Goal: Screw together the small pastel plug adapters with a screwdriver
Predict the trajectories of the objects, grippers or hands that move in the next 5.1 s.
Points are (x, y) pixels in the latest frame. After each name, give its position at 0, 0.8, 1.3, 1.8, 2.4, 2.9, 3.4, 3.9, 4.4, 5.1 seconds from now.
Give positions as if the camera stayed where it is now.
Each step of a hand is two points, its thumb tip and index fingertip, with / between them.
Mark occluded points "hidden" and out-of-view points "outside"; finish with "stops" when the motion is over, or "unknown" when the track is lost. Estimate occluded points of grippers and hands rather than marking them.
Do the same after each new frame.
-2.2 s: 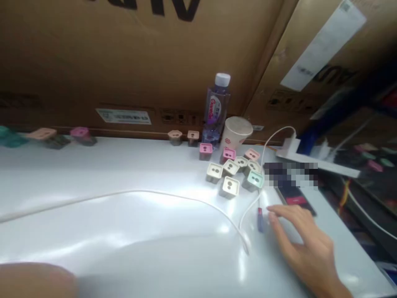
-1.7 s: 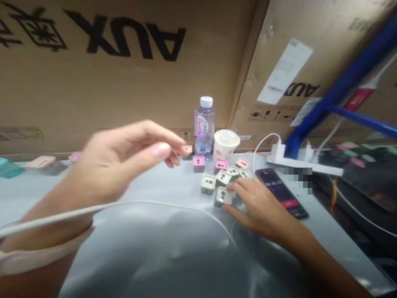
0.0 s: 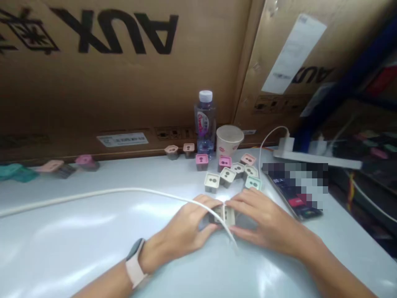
cream two-hole adapter top: (228, 215) (231, 208) (236, 211) (227, 214) (220, 205) (221, 207) (215, 208) (214, 209) (214, 209) (216, 206)
clear gray adapter shell: (215, 215) (208, 202) (206, 203) (206, 204) (209, 201) hidden hidden hidden hidden hidden
small purple and red screwdriver: (263, 225) (263, 225) (263, 225) (263, 225) (263, 225) (263, 225) (263, 225) (263, 227) (263, 228) (278, 221)
left hand: (219, 225)/(227, 206) (208, 213)/(210, 191) (209, 215)/(213, 193) (208, 214)/(214, 195) (210, 216)/(220, 206) (213, 216)/(224, 209) (211, 212)/(220, 201) stops
right hand: (230, 224)/(223, 209) (243, 214)/(231, 200) (227, 213)/(235, 208) (236, 209)/(233, 206) (227, 208)/(228, 209) (225, 208)/(226, 209) (244, 200)/(250, 207) (264, 215)/(270, 222) (263, 222)/(271, 230) (282, 224)/(283, 226)

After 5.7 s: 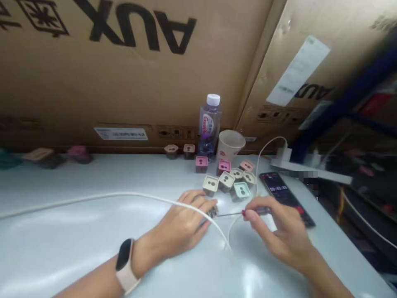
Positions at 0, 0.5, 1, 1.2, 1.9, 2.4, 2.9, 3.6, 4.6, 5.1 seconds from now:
cream two-hole adapter top: (212, 212) (212, 211) (213, 211) (213, 211) (212, 211) (212, 211) (210, 211) (211, 211) (204, 196) (202, 197)
small purple and red screwdriver: (245, 213) (241, 211) (237, 217) (238, 218) (239, 217) (240, 215) (243, 214) (241, 215) (243, 213) (232, 211)
left hand: (209, 218)/(218, 205) (209, 218)/(217, 205) (209, 219)/(218, 205) (209, 218)/(218, 205) (209, 218)/(218, 205) (209, 218)/(218, 206) (209, 218)/(217, 204) (210, 217)/(217, 203) (203, 204)/(204, 187) (203, 206)/(203, 182)
right hand: (248, 211)/(247, 212) (242, 211)/(241, 212) (236, 220)/(243, 224) (237, 217)/(242, 225) (240, 218)/(235, 206) (243, 217)/(235, 199) (245, 213)/(237, 201) (242, 212)/(236, 207) (238, 212)/(233, 205) (230, 212)/(226, 218)

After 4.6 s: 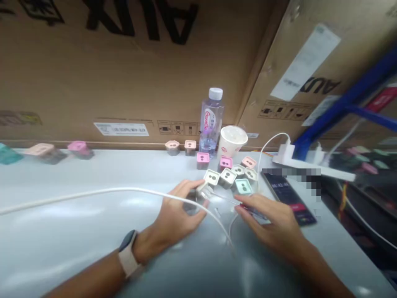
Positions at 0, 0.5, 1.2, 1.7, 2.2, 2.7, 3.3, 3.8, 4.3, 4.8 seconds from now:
cream two-hole adapter top: (205, 192) (204, 193) (204, 199) (203, 201) (203, 205) (202, 209) (196, 201) (196, 197) (201, 218) (201, 210)
small purple and red screwdriver: (245, 209) (234, 207) (236, 212) (233, 218) (232, 224) (230, 226) (232, 220) (234, 215) (227, 229) (232, 216)
left hand: (205, 200)/(206, 183) (204, 202)/(205, 178) (208, 197)/(210, 191) (208, 196)/(212, 199) (211, 197)/(213, 205) (212, 200)/(212, 215) (209, 191)/(205, 201) (208, 190)/(208, 198) (206, 203)/(206, 218) (206, 193)/(205, 207)
right hand: (240, 208)/(235, 201) (232, 208)/(228, 213) (234, 213)/(232, 221) (230, 218)/(237, 238) (232, 224)/(239, 246) (234, 229)/(240, 253) (233, 220)/(238, 237) (236, 217)/(238, 231) (229, 229)/(232, 248) (234, 216)/(235, 227)

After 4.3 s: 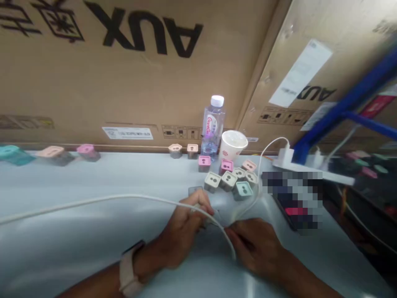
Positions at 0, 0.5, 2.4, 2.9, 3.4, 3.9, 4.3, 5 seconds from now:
small purple and red screwdriver: (228, 230) (233, 218) (235, 210) (235, 206) (244, 204) (237, 214) stops
left hand: (208, 204)/(208, 219) (209, 195)/(207, 209) (211, 211)/(209, 222) (213, 229)/(211, 214) (209, 217)/(214, 202) (211, 219)/(216, 211) (212, 219)/(218, 211) (212, 222)/(220, 213)
right hand: (230, 229)/(233, 248) (235, 218)/(236, 228) (226, 212)/(232, 224) (237, 205)/(231, 207) (242, 207)/(242, 206) (232, 212)/(235, 219) (231, 211)/(246, 224) (229, 215)/(231, 218)

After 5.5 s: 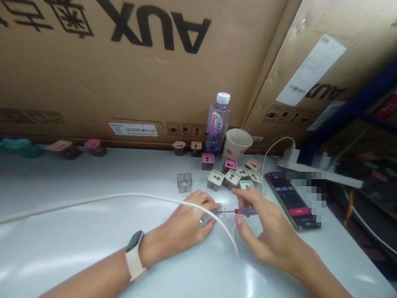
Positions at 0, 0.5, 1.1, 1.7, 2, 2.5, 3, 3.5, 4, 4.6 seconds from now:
small purple and red screwdriver: (239, 211) (244, 209) (247, 206) (248, 205) (242, 206) (241, 207) (242, 210) (242, 211) (244, 212) (245, 213)
left hand: (213, 219)/(223, 210) (213, 219)/(221, 210) (213, 213)/(220, 205) (212, 212)/(220, 204) (211, 216)/(220, 205) (211, 217)/(221, 204) (212, 216)/(220, 205) (214, 216)/(222, 206) (212, 210)/(218, 202) (211, 215)/(218, 205)
right hand: (239, 214)/(232, 196) (245, 206)/(240, 195) (249, 202)/(243, 194) (252, 202)/(248, 196) (242, 206)/(237, 202) (241, 206)/(238, 203) (244, 207)/(239, 205) (244, 207)/(240, 205) (246, 209)/(241, 209) (245, 209)/(241, 211)

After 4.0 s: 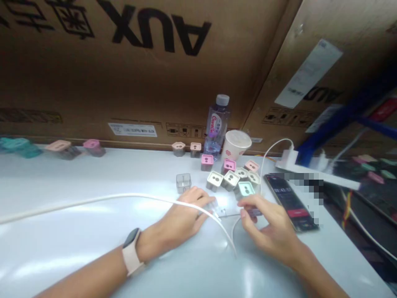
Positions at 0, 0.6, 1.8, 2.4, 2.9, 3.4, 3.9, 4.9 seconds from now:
small purple and red screwdriver: (243, 214) (243, 214) (246, 209) (244, 207) (242, 204) (243, 206) (244, 207) (247, 206)
left hand: (211, 211)/(217, 203) (210, 216)/(217, 206) (209, 211)/(217, 203) (209, 212)/(216, 210) (209, 214)/(219, 214) (209, 212)/(217, 210) (209, 210)/(215, 207) (211, 204)/(213, 207)
right hand: (245, 210)/(240, 210) (244, 210)/(240, 212) (248, 205)/(244, 206) (242, 203)/(240, 205) (243, 202)/(238, 203) (244, 202)/(241, 204) (246, 203)/(242, 204) (248, 202)/(246, 203)

